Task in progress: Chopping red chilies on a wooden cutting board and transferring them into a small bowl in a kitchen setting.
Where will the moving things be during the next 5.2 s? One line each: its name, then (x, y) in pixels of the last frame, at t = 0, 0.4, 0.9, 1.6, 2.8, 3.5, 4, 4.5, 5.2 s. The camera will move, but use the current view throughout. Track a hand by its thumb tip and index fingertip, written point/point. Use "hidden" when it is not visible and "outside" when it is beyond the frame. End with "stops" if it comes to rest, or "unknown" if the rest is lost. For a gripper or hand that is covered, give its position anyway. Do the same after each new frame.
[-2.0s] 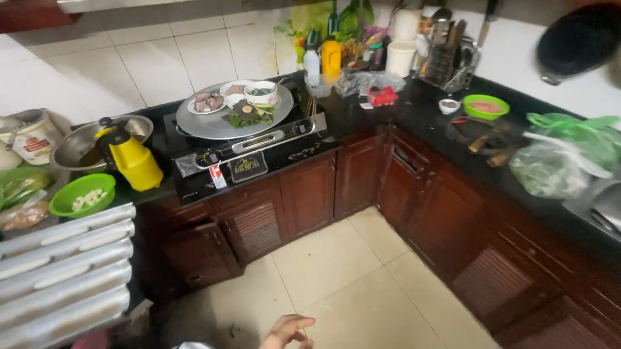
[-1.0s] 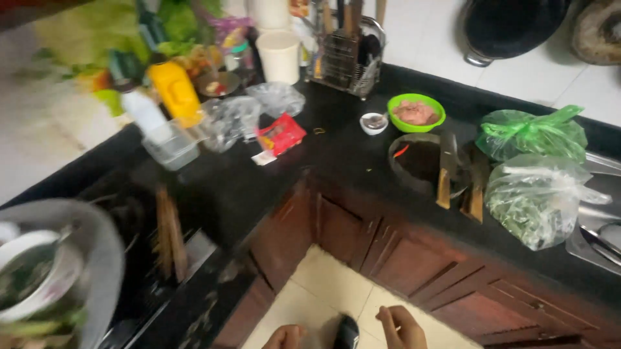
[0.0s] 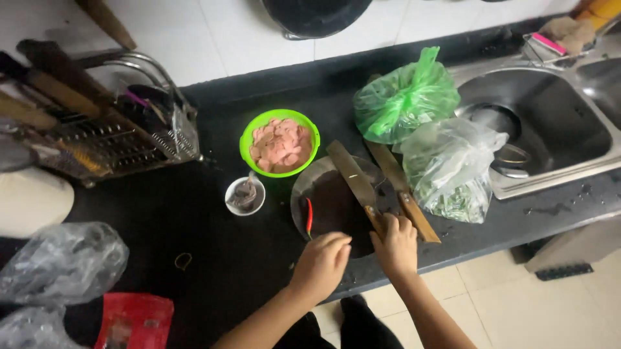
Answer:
large knife with wooden handle: (361, 189) (373, 200) (407, 243) (388, 207) (382, 263) (352, 223) (347, 222) (352, 233) (352, 233)
small clear plastic pouch of dark paste: (245, 193) (245, 193) (245, 193) (245, 193) (255, 191) (257, 194) (241, 207) (288, 240) (326, 299)
left hand: (348, 247)/(351, 239) (370, 207)/(379, 185) (340, 136)/(345, 138) (346, 180)/(339, 168) (250, 178)/(244, 183) (252, 181)/(248, 182) (230, 198)/(223, 209) (285, 248)/(282, 253) (329, 307)/(331, 297)
right hand: (376, 236)/(389, 218) (382, 246)/(395, 225) (410, 295)/(424, 286) (383, 259)/(388, 251) (368, 305)/(371, 311) (348, 259)/(365, 247) (335, 247)/(342, 238) (281, 257)/(290, 245) (325, 307)/(329, 309)

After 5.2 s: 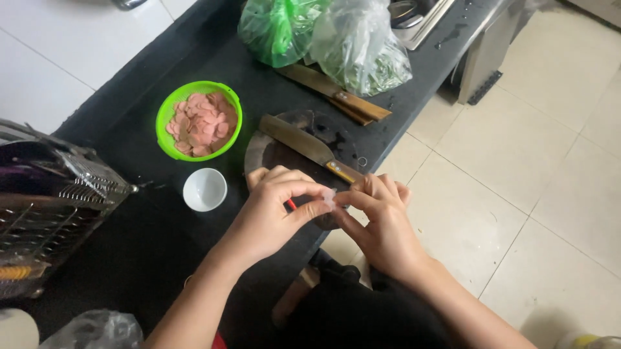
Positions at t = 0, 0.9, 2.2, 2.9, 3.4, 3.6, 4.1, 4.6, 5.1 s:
small clear plastic pouch of dark paste: (328, 207) (346, 200) (360, 209) (355, 208) (364, 217) (371, 218) (364, 218) (350, 211) (360, 218)
left hand: (332, 202)/(329, 196) (351, 183)/(351, 196) (360, 190)/(364, 197) (352, 193)/(353, 203) (364, 200)/(366, 206) (369, 189)/(379, 202) (364, 211)/(362, 213) (348, 196)/(355, 196) (365, 205)/(368, 204)
right hand: (331, 211)/(335, 210) (359, 198)/(363, 196) (367, 208)/(369, 207) (384, 228)/(377, 234) (363, 198)/(353, 212) (370, 193)/(357, 202) (371, 192)/(357, 195) (377, 210)/(364, 217) (373, 227)/(361, 224)

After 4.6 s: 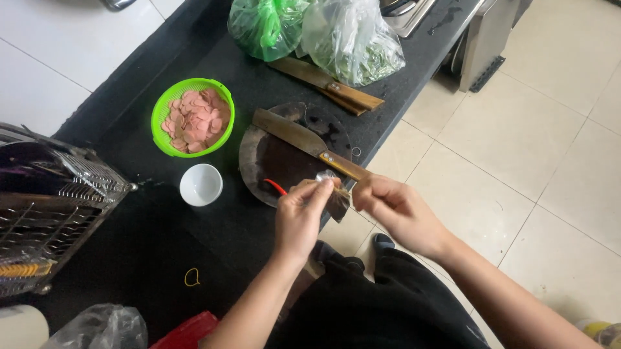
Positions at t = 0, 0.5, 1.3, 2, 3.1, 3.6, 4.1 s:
small clear plastic pouch of dark paste: (336, 199) (344, 205) (349, 212) (335, 212) (325, 201) (327, 213) (329, 206)
thin yellow rubber band: (343, 196) hidden hidden hidden (328, 198) hidden hidden
left hand: (333, 184)/(341, 184) (350, 193)/(353, 192) (355, 205)/(352, 207) (336, 192)/(340, 189) (320, 187)/(323, 184) (329, 196)/(339, 202) (331, 194)/(328, 194)
right hand: (361, 196)/(350, 204) (355, 213)/(343, 210) (359, 189)/(348, 190) (338, 207)/(325, 204) (345, 194)/(331, 197) (325, 196)/(309, 191) (346, 190)/(331, 186)

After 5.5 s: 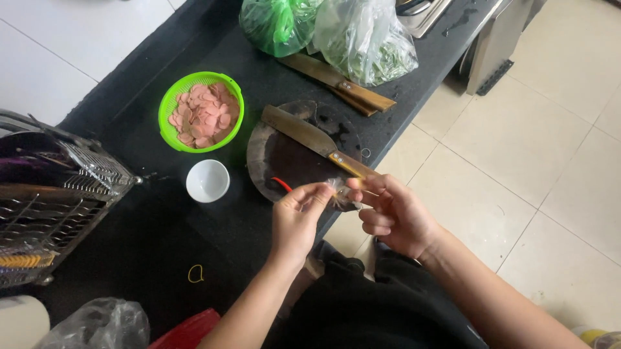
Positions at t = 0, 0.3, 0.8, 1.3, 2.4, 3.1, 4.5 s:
small clear plastic pouch of dark paste: (341, 196) (340, 203) (351, 211) (351, 213) (343, 215) (338, 211) (334, 217)
left hand: (334, 187)/(332, 184) (338, 188)/(341, 186) (356, 205)/(356, 206) (352, 211)/(341, 191) (340, 212)/(350, 201) (330, 193)/(330, 191) (329, 204)/(330, 189)
right hand: (367, 183)/(346, 185) (353, 194)/(343, 201) (350, 200)/(334, 194) (360, 200)/(337, 189) (341, 202)/(319, 199) (356, 193)/(337, 187) (351, 198)/(328, 186)

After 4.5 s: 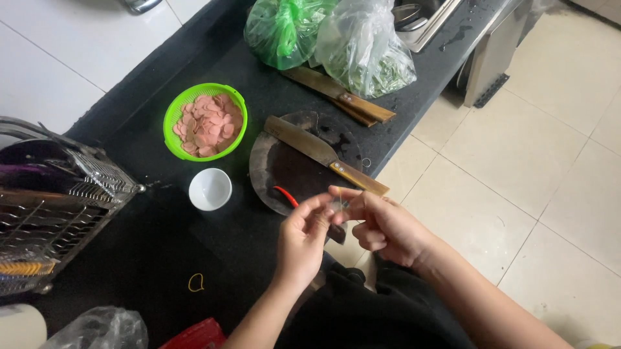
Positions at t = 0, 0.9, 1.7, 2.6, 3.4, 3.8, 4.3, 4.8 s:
small clear plastic pouch of dark paste: (336, 223) (336, 233) (325, 219) (322, 236) (320, 210) (315, 207) (318, 220) (320, 224)
thin yellow rubber band: (342, 204) hidden (333, 202) hidden hidden hidden (316, 199) (320, 199)
left hand: (331, 210)/(332, 196) (330, 210)/(338, 221) (316, 203)/(319, 203) (322, 206)/(324, 216) (309, 200)/(313, 198) (308, 191)/(313, 192) (308, 204)/(322, 207) (314, 204)/(324, 200)
right hand: (353, 204)/(330, 193) (336, 214)/(317, 207) (347, 186)/(325, 194) (323, 199)/(305, 205) (337, 181)/(320, 190) (332, 195)/(323, 205) (322, 204)/(305, 199) (335, 202)/(313, 187)

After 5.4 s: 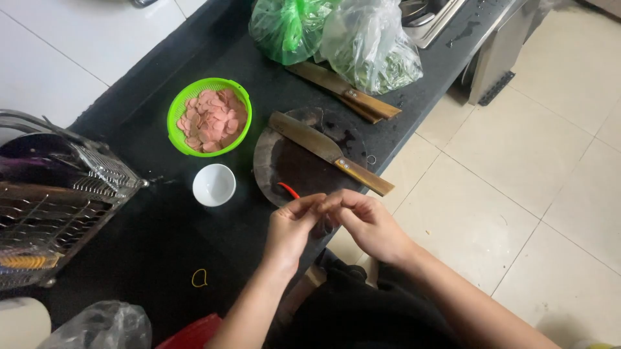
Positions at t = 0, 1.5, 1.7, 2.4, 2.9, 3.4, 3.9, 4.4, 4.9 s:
small clear plastic pouch of dark paste: (326, 221) (461, 185) (585, 205) outside outside outside (416, 189) (340, 222) (354, 197)
thin yellow rubber band: hidden (458, 180) (582, 202) hidden hidden hidden hidden hidden hidden
left hand: (325, 202)/(328, 197) (472, 174)/(474, 169) (600, 193)/(595, 191) outside outside outside (440, 196)/(419, 178) (337, 227)/(331, 226) (352, 200)/(346, 200)
right hand: (336, 213)/(314, 210) (469, 183)/(465, 187) (591, 204)/(580, 212) outside outside outside (426, 187)/(426, 187) (354, 215)/(372, 219) (358, 188)/(358, 186)

